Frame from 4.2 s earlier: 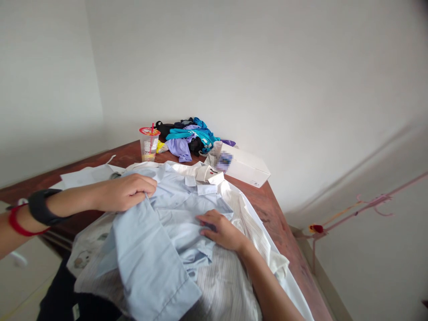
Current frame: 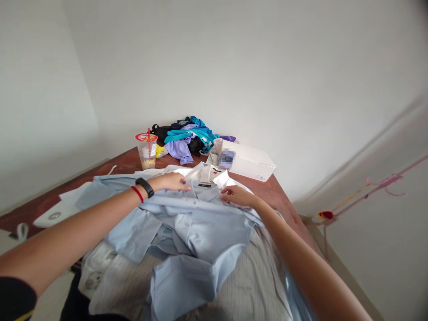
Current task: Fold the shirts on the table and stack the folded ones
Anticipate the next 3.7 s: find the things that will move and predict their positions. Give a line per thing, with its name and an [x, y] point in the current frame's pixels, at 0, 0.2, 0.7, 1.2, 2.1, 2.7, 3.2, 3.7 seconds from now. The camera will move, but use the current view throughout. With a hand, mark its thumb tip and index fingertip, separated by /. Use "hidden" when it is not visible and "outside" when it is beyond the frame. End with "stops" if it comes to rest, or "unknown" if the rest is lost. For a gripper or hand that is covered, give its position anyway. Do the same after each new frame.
light blue button-up shirt: [191, 232] [188, 229] [192, 213] [199, 216] [200, 231] [195, 245] [190, 262] [196, 254]
left hand: [191, 189]/[182, 186] [189, 190]/[182, 187] [198, 159]/[193, 158] [192, 230]/[188, 234] [145, 231]/[146, 236] [144, 253]/[146, 251] [115, 299]/[125, 285] [137, 262]/[135, 254]
right hand: [219, 197]/[221, 196] [219, 203]/[226, 203] [232, 171]/[234, 174] [228, 206]/[225, 207] [267, 272]/[264, 273] outside/[208, 297] [256, 320]/[245, 312] [266, 312]/[267, 283]

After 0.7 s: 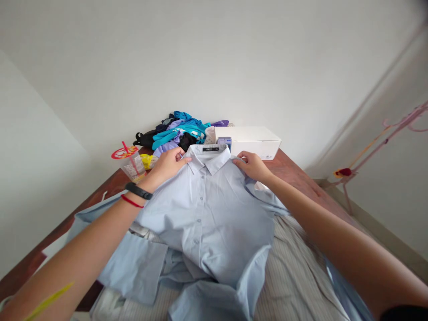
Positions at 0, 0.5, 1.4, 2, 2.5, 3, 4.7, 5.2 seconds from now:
light blue button-up shirt: [201, 223] [205, 234] [213, 249] [212, 269] [209, 306] [216, 279] [215, 264] [208, 254]
left hand: [191, 160]/[184, 160] [200, 258]/[198, 260] [143, 275]/[148, 277] [141, 317]/[148, 305] outside outside/[141, 303] unknown
right hand: [233, 161]/[235, 163] [238, 207]/[235, 208] [306, 276]/[303, 280] outside outside outside/[309, 288] outside [249, 234]/[253, 237]

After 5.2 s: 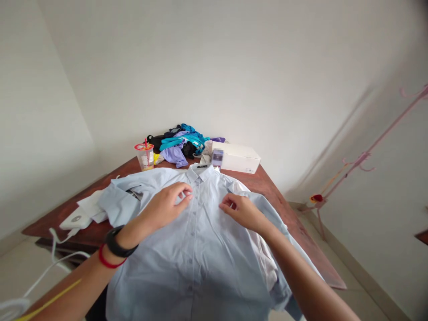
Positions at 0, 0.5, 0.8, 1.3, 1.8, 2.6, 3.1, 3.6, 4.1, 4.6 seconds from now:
left hand: [192, 195]/[191, 193] [208, 197]/[213, 194] [204, 193]/[210, 194] [204, 192]/[208, 193] [204, 194]/[208, 196] stops
right hand: [222, 204]/[224, 208] [212, 197]/[211, 200] stops

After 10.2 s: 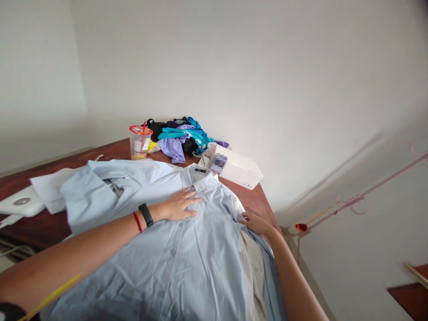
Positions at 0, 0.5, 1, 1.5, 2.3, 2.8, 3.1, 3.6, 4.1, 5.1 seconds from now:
left hand: [196, 214]/[202, 201] [198, 201]/[200, 203] [197, 200]/[198, 203] [197, 201]/[198, 204] [198, 202]/[197, 204] [198, 202]/[197, 205] [198, 202]/[197, 205] [198, 202]/[197, 205] [197, 205]/[197, 207] [197, 206]/[197, 207]

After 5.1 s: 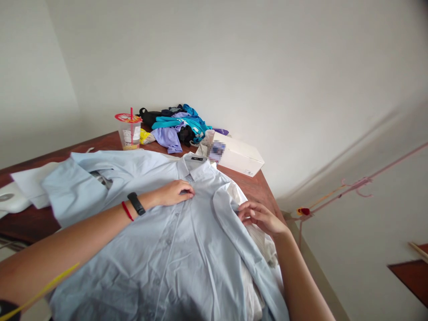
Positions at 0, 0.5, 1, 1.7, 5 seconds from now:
light blue button-up shirt: [171, 230] [171, 230] [172, 227] [173, 226] [174, 219]
left hand: [193, 196]/[194, 197] [193, 195]/[194, 196] [194, 197]/[195, 197] [194, 197]/[196, 197] [273, 239]/[277, 240]
right hand: [249, 212]/[240, 210] [236, 215]/[239, 215] [234, 216]/[240, 209] [236, 211]/[232, 199] unknown

